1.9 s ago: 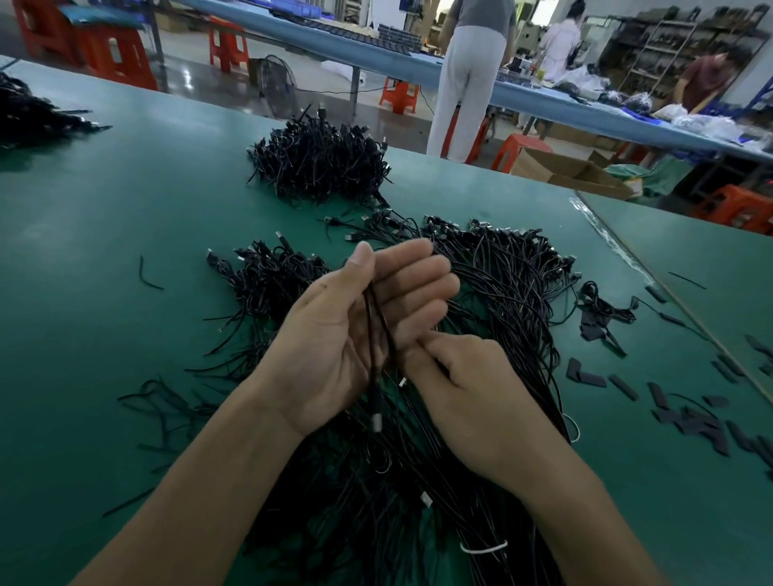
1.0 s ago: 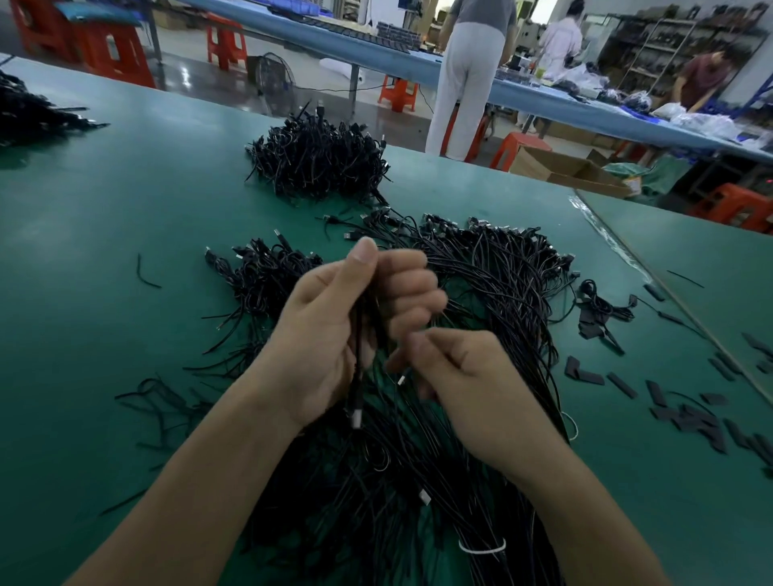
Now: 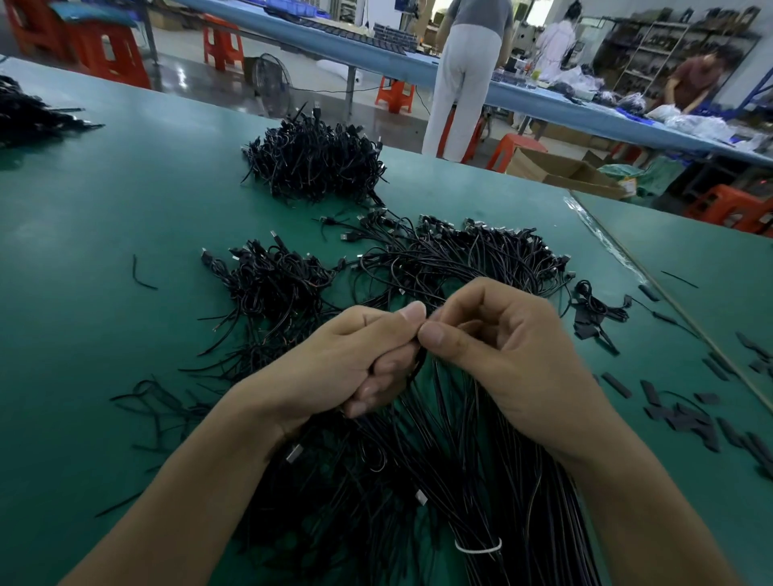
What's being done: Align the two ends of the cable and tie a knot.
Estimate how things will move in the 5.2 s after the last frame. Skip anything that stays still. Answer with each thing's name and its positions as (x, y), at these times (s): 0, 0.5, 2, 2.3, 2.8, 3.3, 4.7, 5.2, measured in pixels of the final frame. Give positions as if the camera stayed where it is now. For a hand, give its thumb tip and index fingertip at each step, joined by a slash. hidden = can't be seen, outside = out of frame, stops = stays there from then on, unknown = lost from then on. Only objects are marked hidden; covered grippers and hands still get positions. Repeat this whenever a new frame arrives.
black USB cable: (414, 360) (407, 395) (344, 279) (346, 279) (341, 279) (340, 280) (383, 305) (370, 295)
left hand: (424, 303)/(384, 373) (424, 305)/(395, 384) (331, 237)/(330, 308) (333, 239)/(333, 309) (328, 236)/(331, 305) (327, 236)/(330, 305) (366, 248)/(411, 281) (361, 253)/(350, 326)
right hand: (418, 332)/(436, 334) (413, 341)/(436, 348) (372, 383)/(370, 358) (315, 437)/(315, 388) (311, 426)/(296, 398) (317, 432)/(308, 417) (376, 316)/(376, 312) (370, 319)/(372, 328)

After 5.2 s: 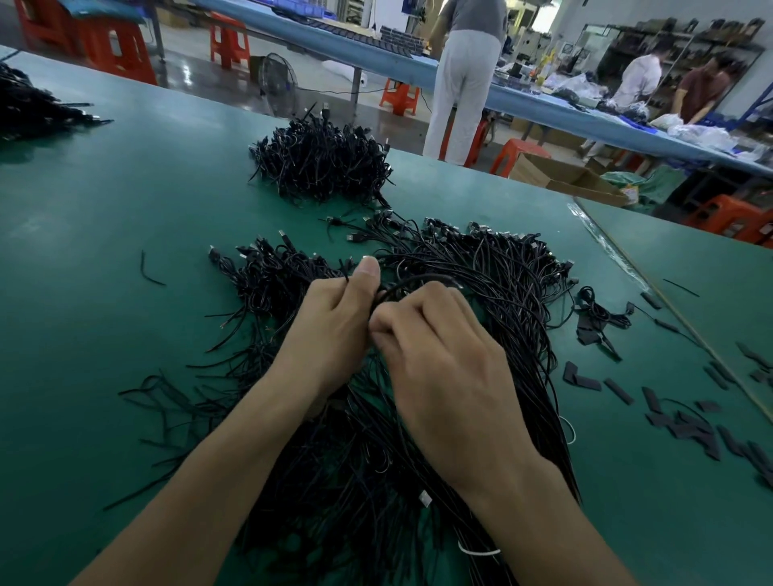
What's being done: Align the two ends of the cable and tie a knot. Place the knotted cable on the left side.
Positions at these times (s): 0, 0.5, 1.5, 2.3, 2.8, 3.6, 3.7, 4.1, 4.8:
black USB cable: (382, 296) (374, 355) (395, 362) (384, 344) (429, 283) (446, 298) (455, 292) (415, 311) (453, 338)
left hand: (373, 254)/(361, 327) (382, 322)/(380, 351) (426, 398)/(404, 393) (404, 335)/(416, 333) (424, 304)/(433, 275) (422, 321)/(453, 322) (423, 330)/(452, 333) (404, 300)/(452, 291) (453, 346)/(446, 331)
right hand: (382, 319)/(383, 328) (392, 346)/(382, 344) (389, 357)/(382, 348) (419, 315)/(420, 325) (433, 300)/(420, 313) (456, 295)/(447, 310) (464, 284)/(459, 304) (427, 316)/(420, 329) (454, 316)/(449, 316)

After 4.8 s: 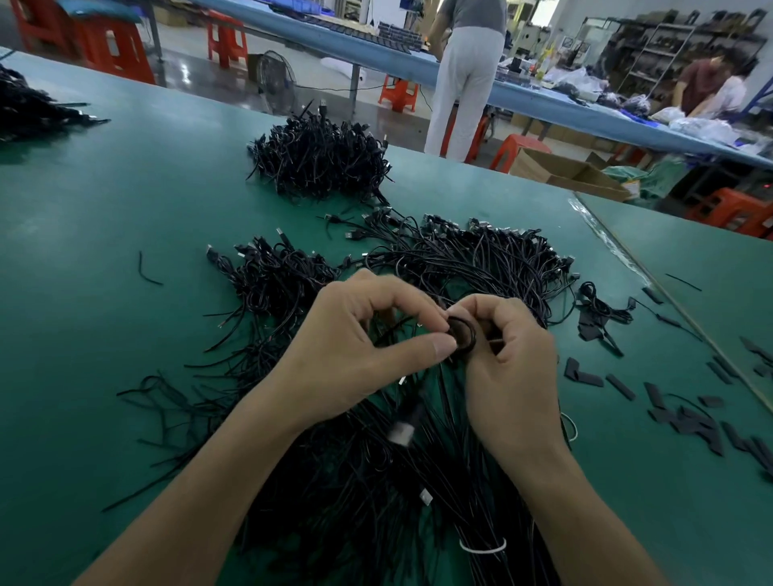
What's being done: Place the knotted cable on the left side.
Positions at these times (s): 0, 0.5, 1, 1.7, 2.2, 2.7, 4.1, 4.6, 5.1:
black USB cable: (452, 336) (437, 325) (449, 298) (292, 276) hidden hidden hidden hidden hidden
black USB cable: hidden hidden hidden hidden (444, 314) (384, 327) (425, 375) (400, 328) (388, 321)
left hand: (452, 344)/(444, 329) (414, 271)/(432, 324) (433, 323)/(436, 291) (304, 313)/(297, 279) (364, 332)/(406, 304) (343, 264)/(373, 285) (461, 319)/(475, 415) (408, 293)/(430, 323) (412, 272)/(417, 335)
right hand: (453, 313)/(447, 313) (448, 307)/(445, 313) (443, 320)/(427, 341) (421, 376)/(435, 353) (464, 296)/(445, 318) (431, 335)/(494, 390) (437, 311)/(434, 359) (402, 350)/(408, 377) (436, 317)/(420, 351)

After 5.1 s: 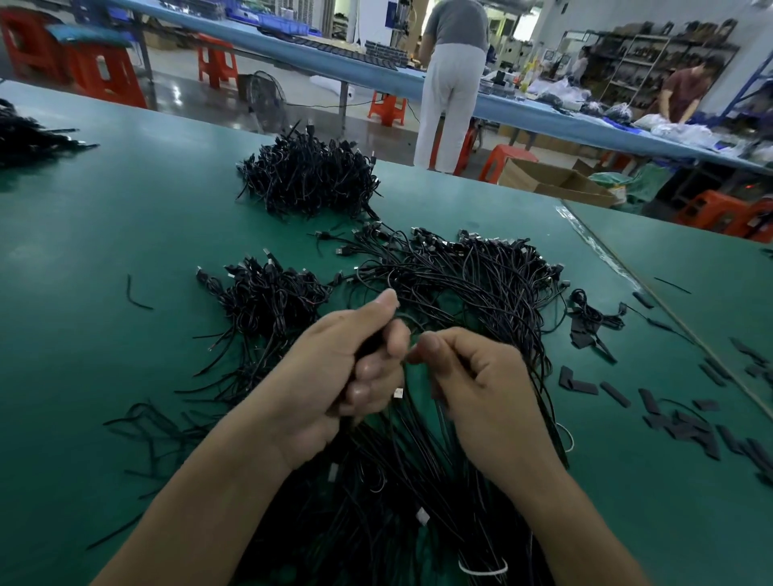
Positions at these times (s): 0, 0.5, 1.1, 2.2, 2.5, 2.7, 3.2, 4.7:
black USB cable: (374, 342) (397, 337) (359, 341) (372, 398) (368, 374) (325, 293) (315, 286) (369, 315)
left hand: (397, 292)/(403, 356) (409, 326)/(428, 350) (360, 272)/(413, 289) (394, 335)/(410, 383) (374, 285)/(383, 388) (313, 253)/(318, 323) (303, 244)/(294, 313) (349, 255)/(419, 279)
right hand: (422, 336)/(409, 370) (392, 378)/(412, 407) (381, 375)/(400, 426) (378, 350)/(389, 358) (374, 316)/(389, 314) (330, 386)/(362, 373) (277, 480)/(265, 461) (378, 316)/(373, 319)

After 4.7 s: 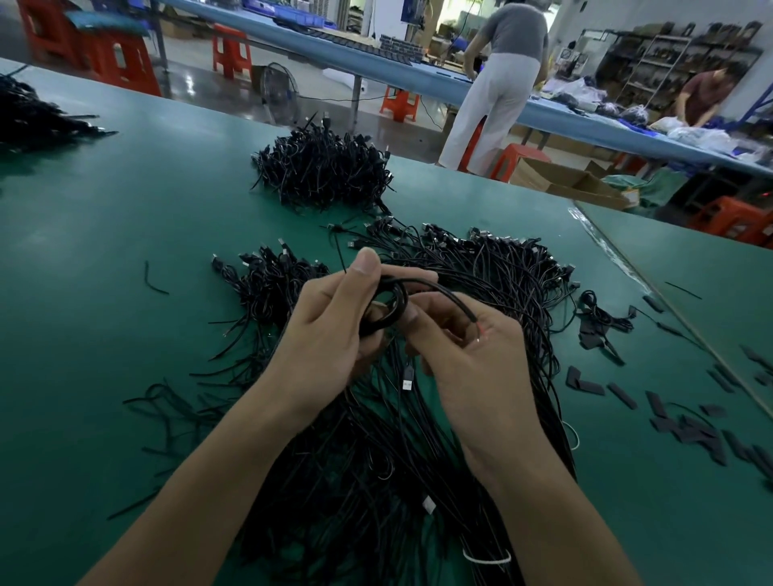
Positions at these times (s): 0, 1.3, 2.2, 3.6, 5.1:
black USB cable: (386, 304) (398, 378) (393, 331) (426, 320) (408, 338)
left hand: (371, 244)/(437, 271) (434, 433)/(411, 427) (403, 323)/(417, 329) (392, 321)/(431, 276) (417, 336)/(434, 329)
right hand: (395, 305)/(390, 308) (381, 366)/(380, 335) (413, 310)/(416, 323) (434, 301)/(429, 315) (434, 312)/(426, 324)

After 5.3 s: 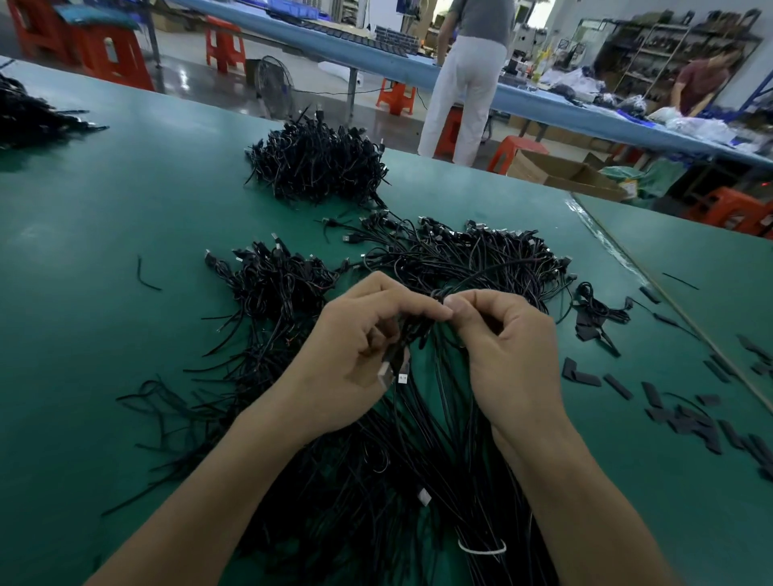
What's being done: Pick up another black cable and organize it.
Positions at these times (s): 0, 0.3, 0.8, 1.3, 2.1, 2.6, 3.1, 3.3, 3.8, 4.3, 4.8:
black USB cable: (414, 329) (440, 288) (390, 316) (395, 326) (326, 281) hidden hidden hidden hidden hidden hidden
black USB cable: hidden hidden hidden hidden hidden (434, 318) (392, 331) (379, 303) (438, 324) (409, 305) (406, 303)
left hand: (423, 335)/(448, 329) (418, 324)/(454, 333) (402, 276)/(417, 333) (405, 341)/(412, 340) (345, 284)/(342, 264) (403, 359)/(417, 306) (376, 301)/(394, 297) (365, 271)/(388, 302) (425, 326)/(413, 340) (366, 264)/(367, 302) (408, 285)/(400, 290)
right hand: (446, 295)/(438, 303) (453, 277)/(454, 285) (390, 322)/(387, 320) (418, 333)/(404, 355) (446, 387)/(449, 365) (454, 313)/(438, 337) (393, 358)/(451, 399) (412, 359)/(456, 399) (405, 330)/(440, 272) (487, 318)/(490, 336) (418, 298)/(432, 362)

